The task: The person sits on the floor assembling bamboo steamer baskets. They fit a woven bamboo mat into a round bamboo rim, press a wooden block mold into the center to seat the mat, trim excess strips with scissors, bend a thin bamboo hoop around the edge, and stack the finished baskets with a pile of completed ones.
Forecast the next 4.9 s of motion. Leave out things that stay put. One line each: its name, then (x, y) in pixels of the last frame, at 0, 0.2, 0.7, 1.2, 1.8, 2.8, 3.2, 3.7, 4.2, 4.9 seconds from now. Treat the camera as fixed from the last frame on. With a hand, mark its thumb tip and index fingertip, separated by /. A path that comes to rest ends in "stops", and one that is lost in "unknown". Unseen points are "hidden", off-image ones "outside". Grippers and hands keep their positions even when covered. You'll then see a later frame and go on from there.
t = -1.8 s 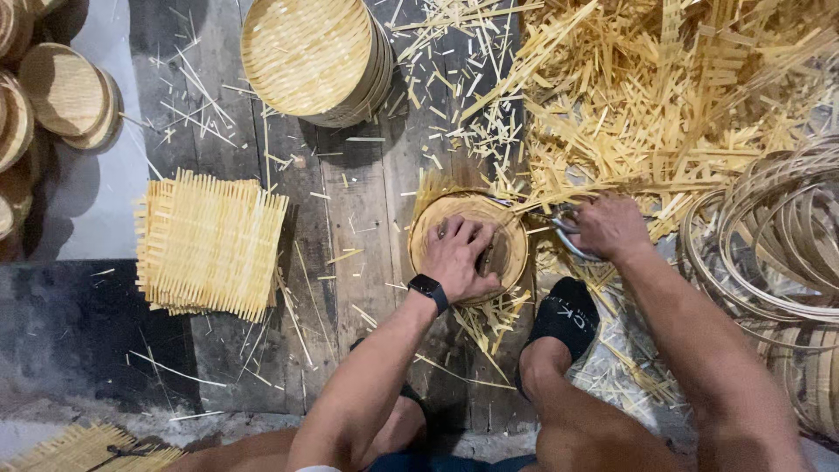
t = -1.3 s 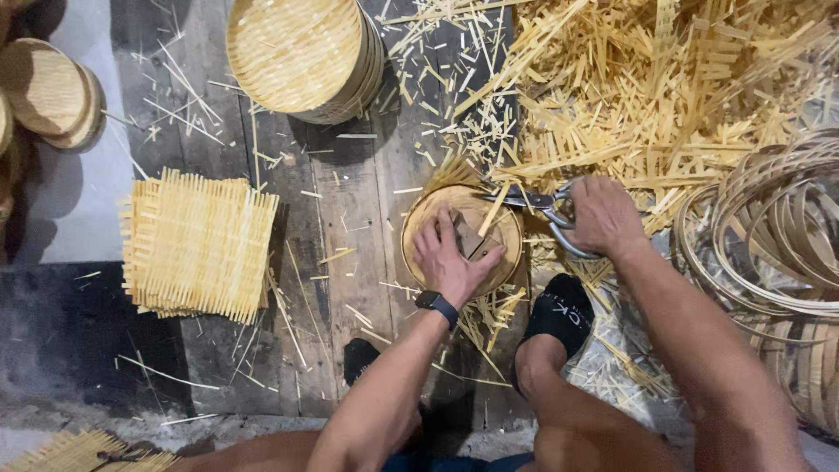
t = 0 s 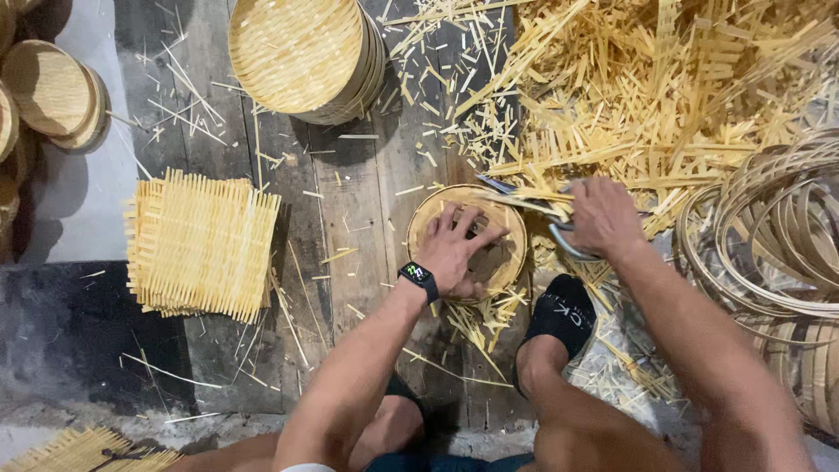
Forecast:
large metal scissors: (540, 207) (534, 206) (628, 179) (607, 196) stops
round wooden mold with block handle: (469, 244) (468, 246) (469, 245) (478, 265) (474, 257) (472, 240) (483, 238) (498, 228) (562, 239) (572, 239)
round woven bamboo basket: (467, 244) (464, 246) (464, 244) (480, 256) (479, 254) (475, 241) (466, 236) (483, 217) (433, 226) (416, 205)
left hand: (476, 294)/(505, 229) (455, 295)/(504, 238) (490, 254)/(497, 220) (485, 205)/(481, 199) (431, 200)/(428, 190) (459, 284)/(463, 278) (434, 252)/(430, 224) (453, 202)/(454, 195) (386, 178)/(388, 186) (458, 271)/(459, 238)
right hand: (554, 222)/(582, 203) (556, 216)/(571, 200) (598, 192)/(630, 219) (526, 243)/(534, 238) (531, 241)/(540, 242) (516, 268)/(515, 274) (482, 295)/(523, 193) (490, 252)/(530, 200) (587, 257)/(582, 209) (591, 250)/(585, 223)

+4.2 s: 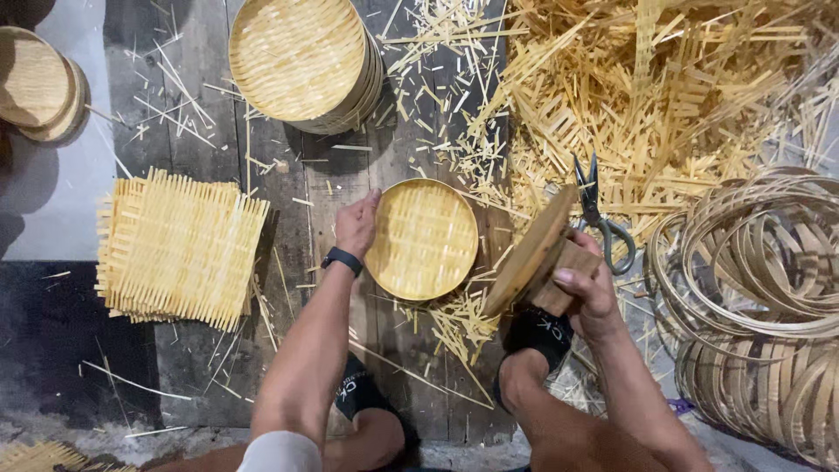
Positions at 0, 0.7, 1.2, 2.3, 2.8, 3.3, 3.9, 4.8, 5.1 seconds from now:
round wooden mold with block handle: (544, 258) (553, 258) (554, 265) (514, 260) (453, 241) (437, 240) stops
round woven bamboo basket: (421, 240) (407, 219) (335, 50) (286, 34) (286, 34) (286, 34) (307, 44) (312, 46) (319, 49)
left hand: (375, 191)/(376, 199) (442, 285)/(444, 253) (343, 147)/(363, 133) (363, 139)/(348, 101) (400, 214)/(399, 210) (235, 67)/(249, 68) (252, 58)/(279, 65) (250, 51)/(277, 57) (253, 51)/(277, 63)
right hand: (567, 276)/(562, 231) (570, 270)/(564, 244) (575, 275)/(567, 251) (553, 273)/(534, 240) (510, 244)/(509, 246) (373, 19)/(398, 12) (387, 23)/(397, 38) (389, 26)/(403, 50) (396, 30)/(405, 46)

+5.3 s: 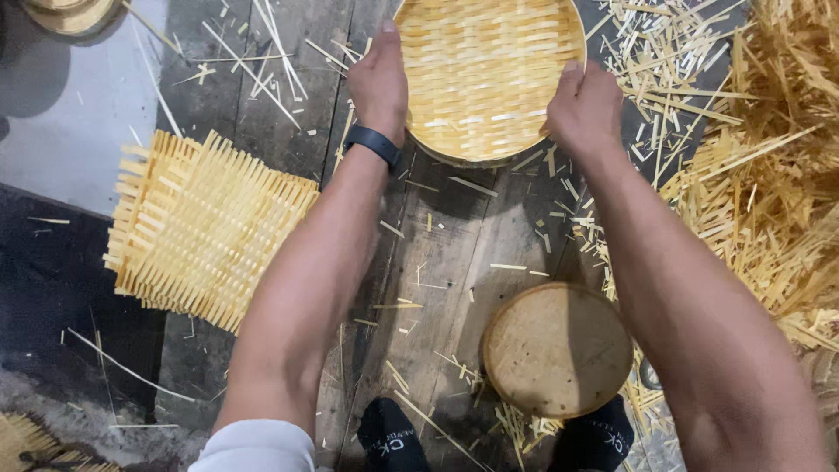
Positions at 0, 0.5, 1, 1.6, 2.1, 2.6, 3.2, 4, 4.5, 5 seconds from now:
woven bamboo mat: (225, 233) (249, 220) (256, 260) (555, 338) (546, 353) (579, 386) stops
thin bamboo hoop: hidden hidden hidden hidden hidden hidden outside (649, 438) (652, 364) (606, 370)
left hand: (391, 23)/(408, 43) (324, 272)/(279, 226) (251, 302)/(275, 267) (473, 294)/(451, 266) (448, 297)/(436, 273) (414, 271)/(375, 239) (721, 421)/(692, 358) (511, 327)/(558, 339) (483, 324)/(510, 372) (474, 296)/(492, 324)
right hand: (569, 61)/(565, 80) (690, 386)/(698, 378) (693, 412)/(669, 390) (586, 323)/(597, 311) (596, 337)/(629, 321) outside outside outside/(807, 436) (811, 423)/(737, 409) (772, 403)/(701, 385)

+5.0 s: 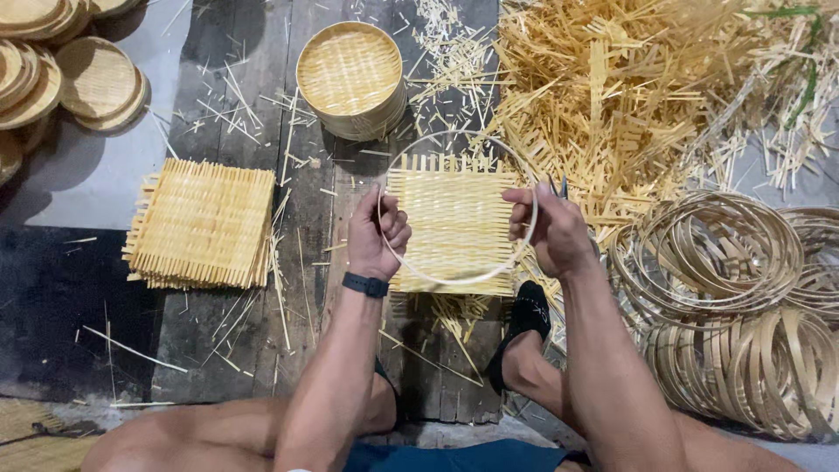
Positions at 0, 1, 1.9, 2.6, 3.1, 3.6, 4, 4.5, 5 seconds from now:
woven bamboo mat: (454, 227) (454, 227) (454, 227) (457, 222) (465, 227) (456, 245) (453, 246) stops
thin bamboo hoop: (459, 207) (447, 238) (450, 246) (455, 248) (452, 252) (448, 261) stops
left hand: (370, 185)/(385, 200) (396, 237)/(390, 225) (401, 242)/(395, 239) (450, 198)/(451, 194) (445, 201)/(445, 206) (447, 200)/(442, 209) (449, 198)/(435, 215) (426, 196)/(416, 175) (403, 222)/(404, 229)
right hand: (544, 186)/(516, 200) (498, 230)/(502, 223) (500, 233)/(505, 230) (420, 300)/(427, 254) (417, 306)/(418, 271) (463, 208)/(461, 212) (475, 208)/(474, 222) (427, 188)/(429, 195) (412, 196)/(425, 204)

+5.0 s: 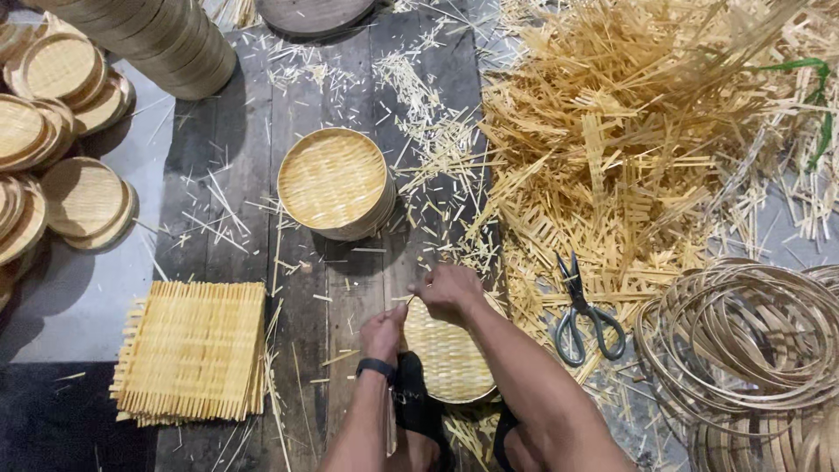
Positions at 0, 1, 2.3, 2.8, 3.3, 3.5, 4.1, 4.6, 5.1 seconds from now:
large metal scissors: (579, 307) (569, 297) (526, 324) (524, 322) (528, 321) (519, 319) (530, 321) (515, 321) (507, 314)
round wooden mold with block handle: hidden (443, 344) (467, 350) (466, 351) (463, 348) (469, 348) (465, 351) (463, 357) (461, 348)
left hand: (404, 304)/(406, 310) (423, 402)/(421, 373) (494, 358)/(460, 310) (487, 383)/(476, 321) (496, 357)/(454, 313) (494, 344)/(453, 319) (489, 374)/(473, 331) (474, 394)/(480, 347) (489, 369)/(455, 318)
right hand: (409, 289)/(424, 291) (562, 337)/(589, 315) (532, 339)/(557, 322) (538, 328)/(552, 325) (537, 328)/(551, 317) (531, 333)/(552, 315) (539, 326)/(554, 312) (521, 335)/(546, 318) (525, 327)/(539, 305)

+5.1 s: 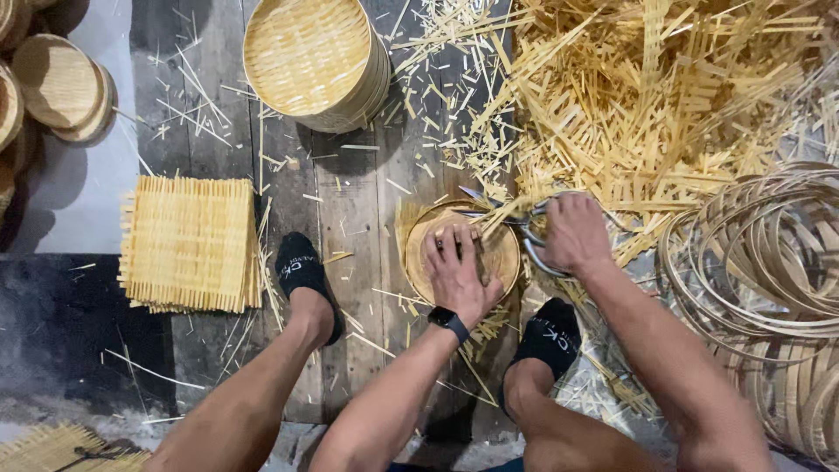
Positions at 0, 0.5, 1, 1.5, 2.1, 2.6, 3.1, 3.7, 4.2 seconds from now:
large metal scissors: (522, 220) (524, 221) (538, 222) (530, 220) (598, 216) stops
round wooden mold with block handle: (461, 256) (457, 257) (464, 249) (464, 256) (471, 270) (471, 270) (469, 272) (477, 258) (505, 263)
woven bamboo mat: (459, 256) (454, 256) (459, 249) (462, 256) (461, 264) (473, 276) (466, 272) (475, 258) (484, 230)
thin bamboo hoop: (460, 256) (454, 256) (459, 249) (462, 256) (461, 264) (473, 276) (466, 272) (475, 258) (484, 230)
left hand: (494, 278)/(460, 223) (474, 289)/(476, 233) (496, 257)/(450, 218) (488, 295)/(481, 239) (453, 213)/(441, 187) (481, 222)/(476, 218) (423, 250)/(421, 247) (444, 284)/(449, 275) (444, 258)/(442, 237)
right hand: (540, 236)/(560, 212) (548, 227)/(562, 218) (552, 228)/(567, 220) (543, 235)/(565, 211) (587, 237)/(617, 232) (515, 258)/(523, 258) (518, 280)/(517, 281) (518, 275)/(515, 284) (505, 260)/(515, 227)

